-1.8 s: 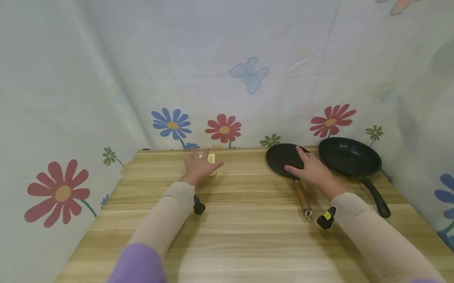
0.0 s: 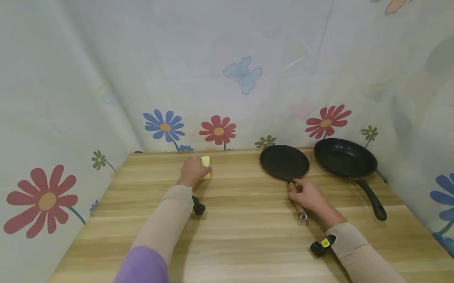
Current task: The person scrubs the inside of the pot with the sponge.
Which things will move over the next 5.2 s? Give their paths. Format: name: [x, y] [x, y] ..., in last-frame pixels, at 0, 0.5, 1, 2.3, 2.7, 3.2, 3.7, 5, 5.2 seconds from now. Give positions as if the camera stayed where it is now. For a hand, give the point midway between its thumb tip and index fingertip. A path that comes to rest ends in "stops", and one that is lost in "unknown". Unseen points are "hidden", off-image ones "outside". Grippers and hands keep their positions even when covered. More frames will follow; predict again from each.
yellow sponge: [206, 164] [216, 156] [224, 156] [241, 156] [245, 159] [246, 166] [244, 172] [225, 177] [227, 177]
flat black pan with wooden handle: [284, 163] [267, 163] [252, 164] [233, 169] stops
left hand: [202, 166] [212, 157] [220, 156] [237, 158] [242, 161] [243, 168] [240, 175] [219, 179] [221, 179]
right hand: [285, 185] [273, 186] [260, 186] [243, 190] stops

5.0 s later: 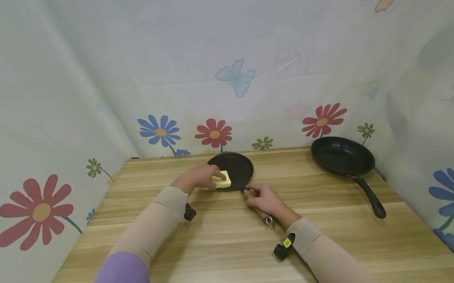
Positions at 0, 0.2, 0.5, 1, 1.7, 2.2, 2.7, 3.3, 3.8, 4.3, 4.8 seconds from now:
yellow sponge: [222, 180] [224, 180] [231, 179] [236, 177] [241, 174] [244, 171] [246, 169] [243, 164] [239, 161] [230, 160] [225, 160]
left hand: [216, 182] [218, 182] [225, 180] [229, 178] [235, 175] [238, 172] [240, 168] [237, 163] [234, 160] [225, 158] [221, 159]

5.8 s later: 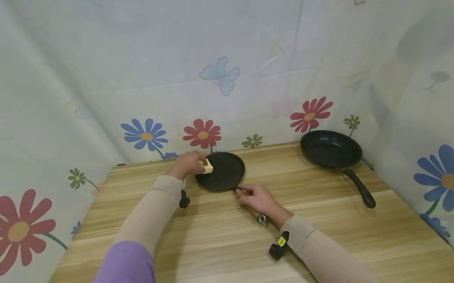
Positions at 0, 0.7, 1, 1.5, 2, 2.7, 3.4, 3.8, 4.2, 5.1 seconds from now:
yellow sponge: [206, 167] [202, 171] [200, 172] [200, 173] [199, 177] [203, 184] [216, 186] [224, 183] [228, 179] [235, 172]
left hand: [201, 167] [196, 171] [195, 173] [194, 172] [195, 174] [199, 181] [211, 184] [219, 182] [224, 178] [230, 171]

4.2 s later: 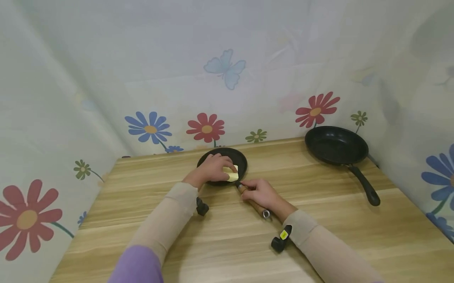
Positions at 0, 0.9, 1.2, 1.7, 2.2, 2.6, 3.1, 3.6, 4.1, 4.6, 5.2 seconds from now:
yellow sponge: [231, 174] [238, 167] [240, 165] [241, 163] [239, 160] [238, 157] [242, 159] [239, 168] [236, 173] [232, 174] [222, 174]
left hand: [227, 173] [234, 166] [236, 164] [237, 161] [235, 158] [233, 155] [237, 159] [234, 168] [231, 171] [228, 174] [218, 174]

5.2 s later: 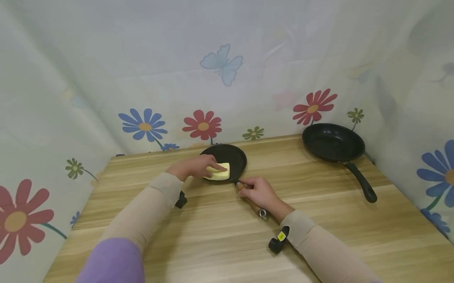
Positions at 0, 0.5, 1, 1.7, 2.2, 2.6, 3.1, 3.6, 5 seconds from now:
yellow sponge: [219, 172] [217, 166] [218, 159] [224, 153] [237, 158] [236, 158] [229, 153] [229, 153] [174, 168]
flat black pan with wooden handle: [223, 163] [223, 164] [222, 165] [223, 165] [225, 165] [225, 164] [225, 165] [225, 164] [260, 158]
left hand: [215, 173] [212, 165] [214, 159] [219, 151] [232, 158] [232, 159] [224, 154] [224, 154] [173, 163]
right hand: [234, 186] [234, 186] [233, 187] [233, 187] [233, 186] [235, 186] [236, 186] [236, 186] [266, 181]

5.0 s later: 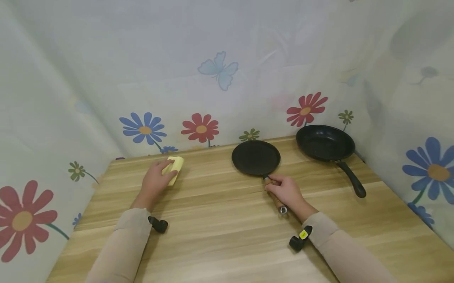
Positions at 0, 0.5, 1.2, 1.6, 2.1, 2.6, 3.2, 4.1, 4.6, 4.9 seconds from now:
yellow sponge: [173, 169] [166, 171] [159, 168] [155, 168] [151, 169] [152, 170] [153, 170] [155, 172] [157, 170] [163, 168]
flat black pan with wooden handle: [256, 158] [271, 156] stops
deep black frying pan with black handle: [325, 143] [325, 143] [325, 143] [325, 143] [321, 145] [322, 145] [326, 144] [306, 138] [280, 139] [261, 141]
left hand: [172, 164] [165, 165] [157, 162] [153, 163] [149, 163] [149, 164] [151, 164] [153, 166] [155, 163] [162, 162]
right hand: [262, 180] [276, 178] [277, 173] [321, 155] [346, 152] [345, 165] [330, 168] [310, 163] [287, 164] [269, 167]

